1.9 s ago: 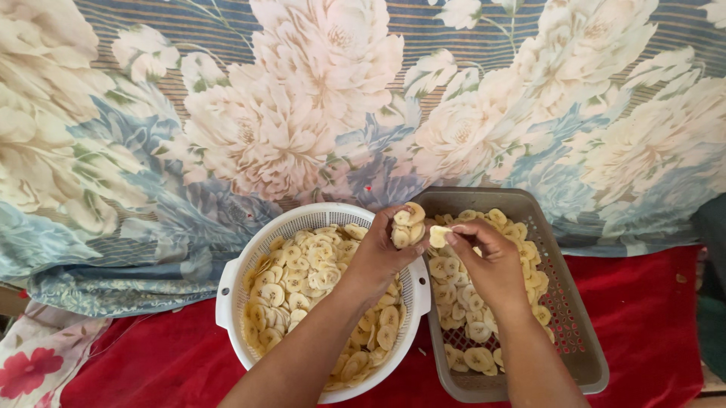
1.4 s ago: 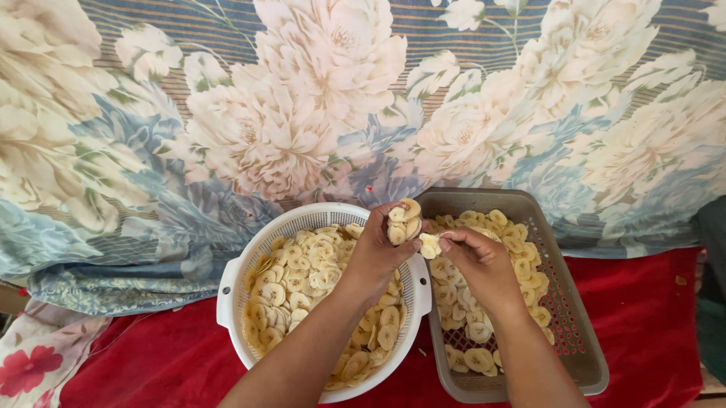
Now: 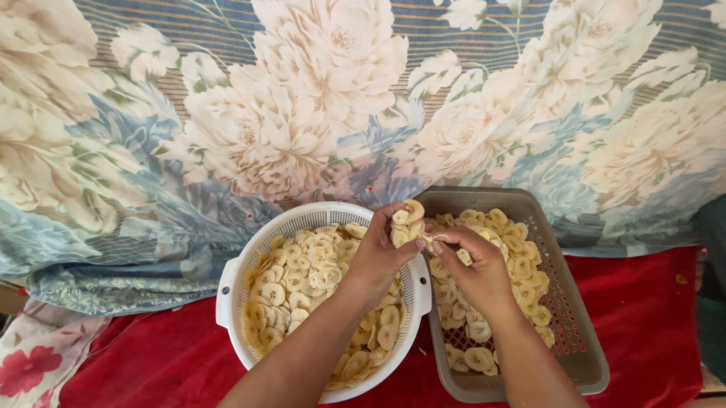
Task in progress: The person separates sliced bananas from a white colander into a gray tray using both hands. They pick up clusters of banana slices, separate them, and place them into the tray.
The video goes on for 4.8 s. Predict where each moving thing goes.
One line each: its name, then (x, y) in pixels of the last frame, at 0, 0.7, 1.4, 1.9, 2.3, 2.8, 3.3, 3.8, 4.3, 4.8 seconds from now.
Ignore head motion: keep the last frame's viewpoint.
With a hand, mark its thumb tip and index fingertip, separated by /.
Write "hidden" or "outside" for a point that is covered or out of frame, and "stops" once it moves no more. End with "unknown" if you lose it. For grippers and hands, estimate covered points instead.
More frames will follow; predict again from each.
cluster of banana slices: (407, 223) (405, 224) (406, 225) (407, 224) (408, 225) (410, 227) (413, 228) (415, 228) (413, 224) (424, 235)
left hand: (423, 242)/(410, 210) (418, 243)/(405, 210) (414, 241)/(404, 208) (416, 244)/(408, 211) (420, 247)/(409, 211) (421, 247)/(411, 212) (405, 238)/(414, 210) (400, 233)/(414, 209) (401, 243)/(411, 207) (414, 243)/(424, 223)
right hand: (436, 247)/(433, 237) (435, 250)/(433, 239) (505, 217)/(512, 210) (453, 238)/(455, 227) (449, 240)/(453, 230) (449, 238)/(448, 228) (467, 230)/(472, 228) (437, 241)/(441, 224) (417, 259)/(422, 249) (461, 231)/(464, 221)

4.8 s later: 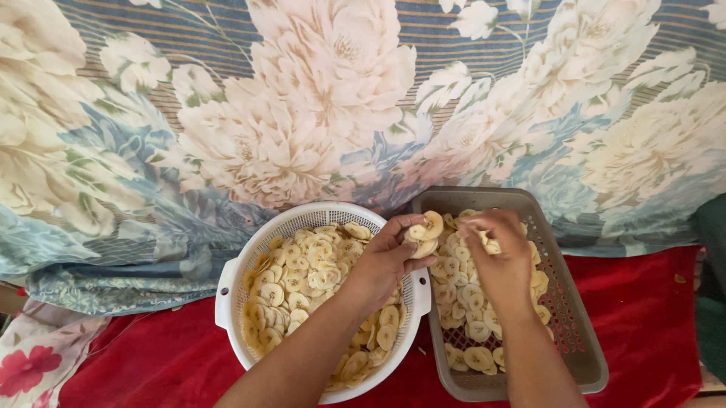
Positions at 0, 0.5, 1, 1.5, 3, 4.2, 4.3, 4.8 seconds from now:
cluster of banana slices: (425, 233) (426, 238) (420, 234) (421, 239) (409, 237) (419, 238) stops
left hand: (415, 242)/(425, 222) (421, 251)/(427, 225) (420, 246)/(421, 226) (411, 236)/(421, 223) (418, 241)/(414, 224) (402, 232)/(416, 218) (402, 233)/(417, 218) (407, 239)/(418, 217)
right hand: (463, 230)/(466, 220) (443, 242)/(447, 231) (474, 228)/(479, 214) (435, 244)/(432, 232) (430, 250)/(429, 225) (476, 225)/(475, 220) (441, 246)/(442, 230) (431, 248)/(426, 235)

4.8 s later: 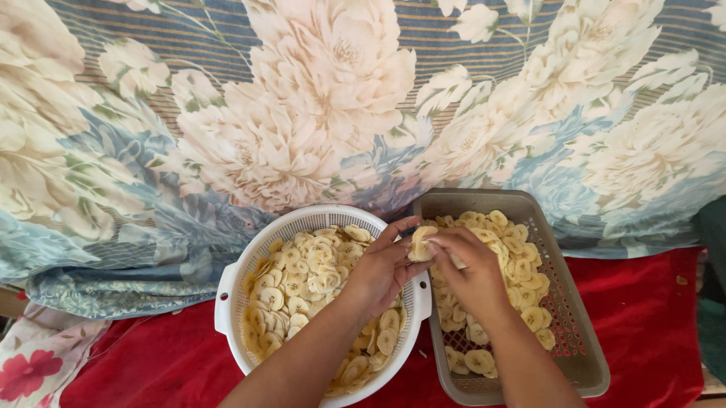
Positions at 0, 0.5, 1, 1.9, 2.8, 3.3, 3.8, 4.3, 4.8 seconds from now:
left hand: (408, 243)/(420, 221) (411, 240)/(412, 212) (411, 246)/(413, 214) (412, 249)/(409, 217) (412, 249)/(409, 214) (413, 253)/(409, 213) (419, 249)/(413, 216) stops
right hand: (433, 252)/(428, 239) (424, 258)/(428, 237) (489, 223)/(481, 224) (430, 257)/(425, 237) (429, 263)/(422, 246) (503, 221)/(504, 216) (426, 260)/(427, 239) (431, 257)/(428, 235) (448, 245)/(444, 228)

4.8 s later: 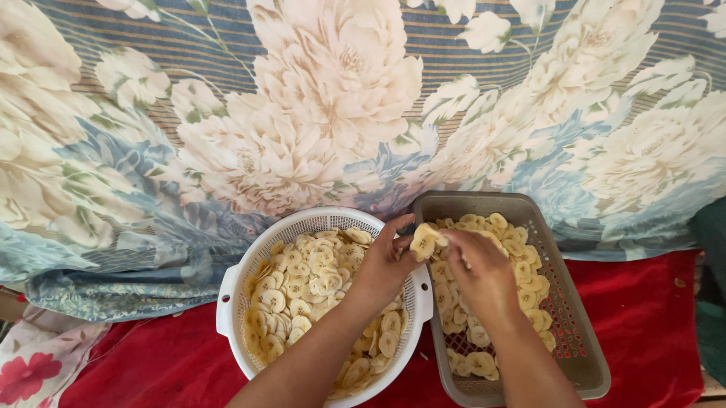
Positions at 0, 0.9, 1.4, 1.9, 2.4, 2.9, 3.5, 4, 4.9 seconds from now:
left hand: (420, 256)/(415, 218) (415, 249)/(414, 218) (416, 247)/(416, 225) (414, 249)/(417, 225) (426, 252)/(421, 226) (423, 247)/(430, 251) (406, 238)/(422, 229) (413, 254)/(429, 227) (364, 294)/(367, 290)
right hand: (450, 248)/(446, 230) (426, 257)/(426, 240) (480, 227)/(481, 222) (434, 254)/(432, 235) (440, 248)/(437, 236) (448, 249)/(446, 237) (481, 227)/(478, 222) (459, 236)/(459, 230) (480, 228)/(487, 225)

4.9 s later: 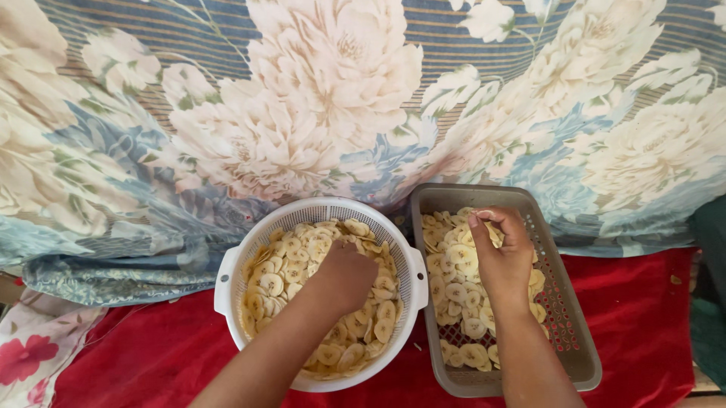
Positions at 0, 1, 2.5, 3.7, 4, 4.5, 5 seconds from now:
left hand: (357, 285)/(360, 281) (347, 308)/(371, 270) (425, 213)/(445, 216) (424, 215)/(444, 222) (416, 212)/(438, 214) (426, 220)/(444, 212) (426, 219)/(447, 211)
right hand: (472, 219)/(479, 216) (469, 224)/(474, 218) (443, 238)/(446, 215) (478, 221)/(475, 220) (475, 221)/(481, 215) (440, 236)/(441, 221) (469, 225)/(473, 213)

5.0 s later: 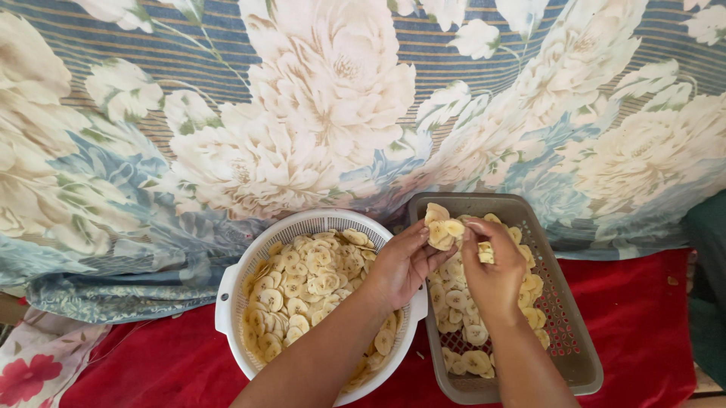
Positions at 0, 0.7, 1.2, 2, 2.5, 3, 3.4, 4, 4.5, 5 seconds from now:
cluster of banana slices: (441, 228) (432, 218) (438, 225) (435, 224) (430, 218) (435, 222) (428, 216) (428, 218) (432, 222) (428, 217)
left hand: (425, 226)/(445, 217) (427, 225)/(437, 210) (423, 225)/(437, 211) (422, 227)/(433, 210) (421, 228)/(431, 211) (421, 227)/(431, 210) (424, 226)/(432, 207) (427, 236)/(430, 207) (419, 225)/(430, 210) (415, 221)/(426, 203)
right hand: (467, 231)/(471, 220) (437, 248)/(442, 224) (495, 219)/(496, 210) (476, 224)/(477, 210) (439, 246)/(437, 227) (492, 221)/(497, 213) (438, 248)/(439, 227) (435, 251)/(435, 231) (465, 229)/(466, 218) (432, 247)/(434, 231)

